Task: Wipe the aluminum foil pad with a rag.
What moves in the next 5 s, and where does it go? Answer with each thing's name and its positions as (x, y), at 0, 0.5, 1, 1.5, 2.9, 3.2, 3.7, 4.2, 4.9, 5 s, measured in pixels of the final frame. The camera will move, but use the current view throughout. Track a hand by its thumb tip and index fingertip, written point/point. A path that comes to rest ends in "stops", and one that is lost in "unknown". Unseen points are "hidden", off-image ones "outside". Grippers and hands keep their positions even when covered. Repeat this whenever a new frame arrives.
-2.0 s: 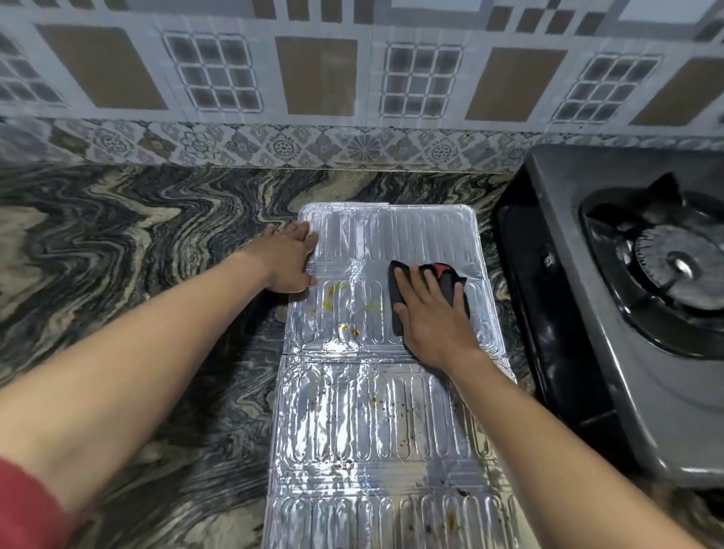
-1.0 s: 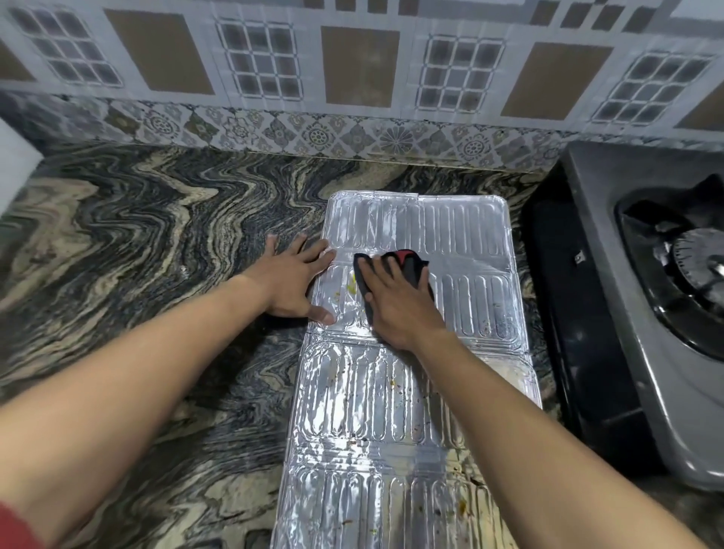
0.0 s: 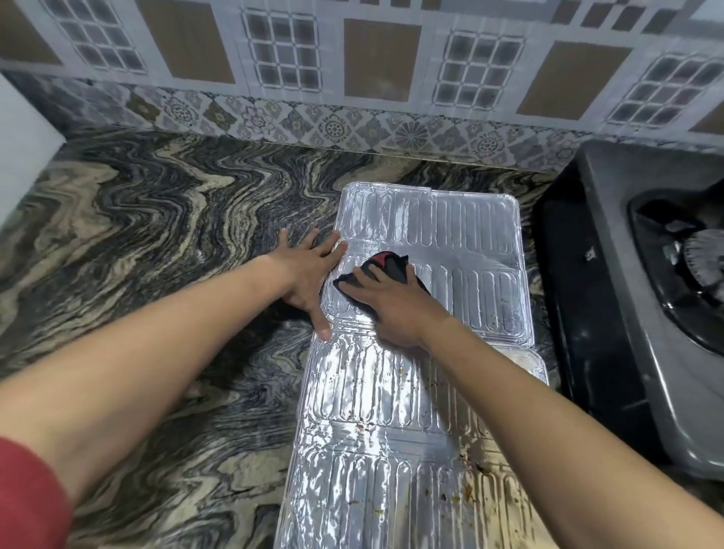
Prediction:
black rag with red mark: (379, 281) (467, 284) (471, 282) (472, 277) (470, 354) (415, 360) (357, 372) (402, 393) (506, 420) (485, 438)
left hand: (329, 338)/(344, 239) (334, 341)/(346, 241) (333, 373)/(344, 284) (332, 380)/(344, 287) (319, 396)/(341, 305) (310, 397)/(340, 305) (295, 398)/(339, 303) stops
right hand: (384, 316)/(338, 276) (461, 314)/(435, 265) (465, 302)/(453, 265) (462, 300)/(444, 262) (466, 389)/(455, 326) (413, 398)/(396, 332) (354, 407)/(328, 349) (397, 439)/(375, 374) (466, 435)/(493, 385) (455, 461)/(472, 401)

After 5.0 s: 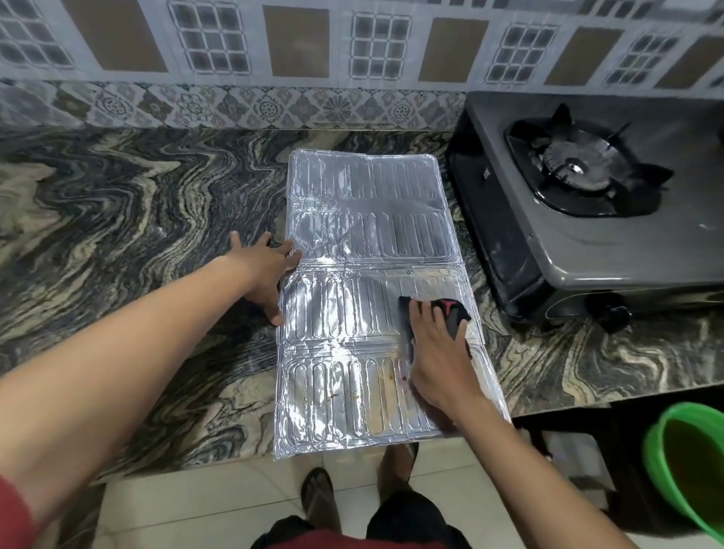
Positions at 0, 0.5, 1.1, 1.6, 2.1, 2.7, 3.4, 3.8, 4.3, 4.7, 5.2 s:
black rag with red mark: (436, 319) (419, 330) (334, 376) (367, 387) (473, 355) (326, 397) (423, 392) (456, 373) (464, 384) (476, 390) (577, 285)
left hand: (282, 324)/(301, 249) (288, 327)/(307, 261) (295, 349)/(309, 268) (299, 349)/(308, 269) (300, 349)/(308, 269) (298, 350)/(308, 269) (301, 353)/(307, 268) (287, 321)/(316, 268) (448, 383)/(428, 360) (467, 365)/(473, 358) (552, 225)/(546, 221)
right hand: (417, 344)/(421, 295) (398, 362)/(402, 303) (321, 424)/(303, 360) (372, 431)/(340, 378) (461, 392)/(456, 331) (323, 447)/(291, 394) (425, 414)/(399, 379) (459, 391)/(440, 356) (467, 379)/(449, 364) (466, 375)/(453, 340) (587, 253)/(582, 252)

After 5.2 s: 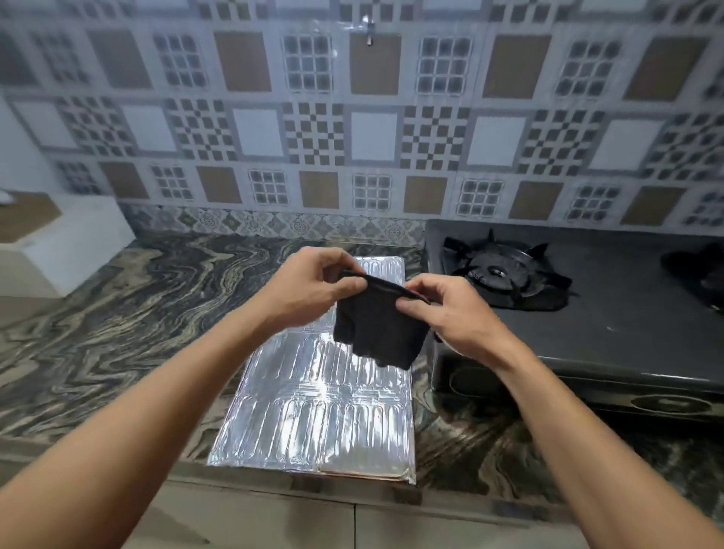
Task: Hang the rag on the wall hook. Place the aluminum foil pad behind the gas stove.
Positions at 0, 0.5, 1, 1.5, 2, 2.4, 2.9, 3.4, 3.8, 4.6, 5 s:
black rag with red mark: (380, 320) (406, 208) (379, 133) (369, 72) (367, 76) (370, 78) (370, 77) (366, 66) (373, 65) stops
ribbed aluminum foil pad: (330, 345) (330, 345) (330, 345) (330, 345) (330, 345) (330, 345) (330, 345) (330, 345) (330, 345) (336, 336) (334, 312)
left hand: (363, 280)/(363, 278) (385, 150)/(387, 139) (355, 76)/(359, 69) (354, 18)/(360, 14) (353, 39)/(359, 31) (359, 37)/(364, 26) (357, 46)/(361, 24) (339, 76)/(335, 67) (290, 209)/(279, 215) (288, 350)/(248, 353) (274, 310)/(242, 301)
right hand: (398, 304)/(396, 304) (435, 155)/(425, 138) (396, 83)/(383, 65) (383, 30)/(375, 15) (383, 44)/(373, 38) (382, 39)/(375, 29) (382, 48)/(378, 37) (370, 62)/(365, 46) (308, 187)/(297, 172) (293, 314)/(268, 308) (290, 278)/(270, 266)

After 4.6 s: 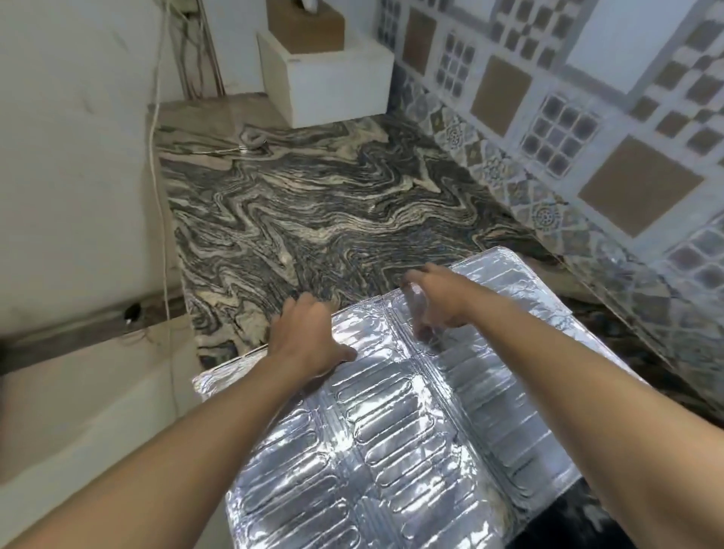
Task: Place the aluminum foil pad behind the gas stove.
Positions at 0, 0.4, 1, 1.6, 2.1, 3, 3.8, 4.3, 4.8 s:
ribbed aluminum foil pad: (436, 391) (460, 389) hidden hidden hidden hidden hidden hidden hidden
left hand: (363, 351)/(332, 309) (380, 300)/(360, 255) (523, 184)/(539, 165) (634, 141)/(428, 107) (651, 165)/(448, 115) outside outside outside outside
right hand: (415, 315)/(400, 281) (444, 277)/(437, 240) (676, 205)/(644, 179) outside/(706, 191) outside outside outside outside outside

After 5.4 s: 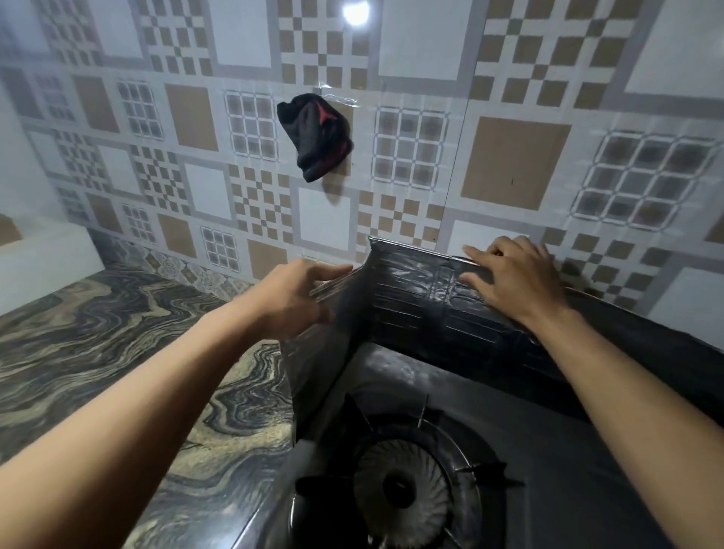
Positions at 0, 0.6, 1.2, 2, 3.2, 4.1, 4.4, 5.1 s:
ribbed aluminum foil pad: (515, 345) (527, 346) (531, 336) (514, 340) (506, 337) (519, 330) (512, 331) (505, 329)
left hand: (329, 316)/(352, 261) (328, 310)/(356, 266) (334, 318)/(343, 293) (311, 317)/(342, 262) (291, 324)/(329, 259) (333, 312)/(354, 272) (343, 301)/(344, 262) (338, 292)/(360, 259)
right hand: (465, 275)/(469, 245) (446, 290)/(449, 248) (412, 293)/(410, 245) (348, 292)/(346, 248) (334, 322)/(343, 235) (432, 298)/(430, 253) (428, 299)/(420, 253) (535, 327)/(540, 273)

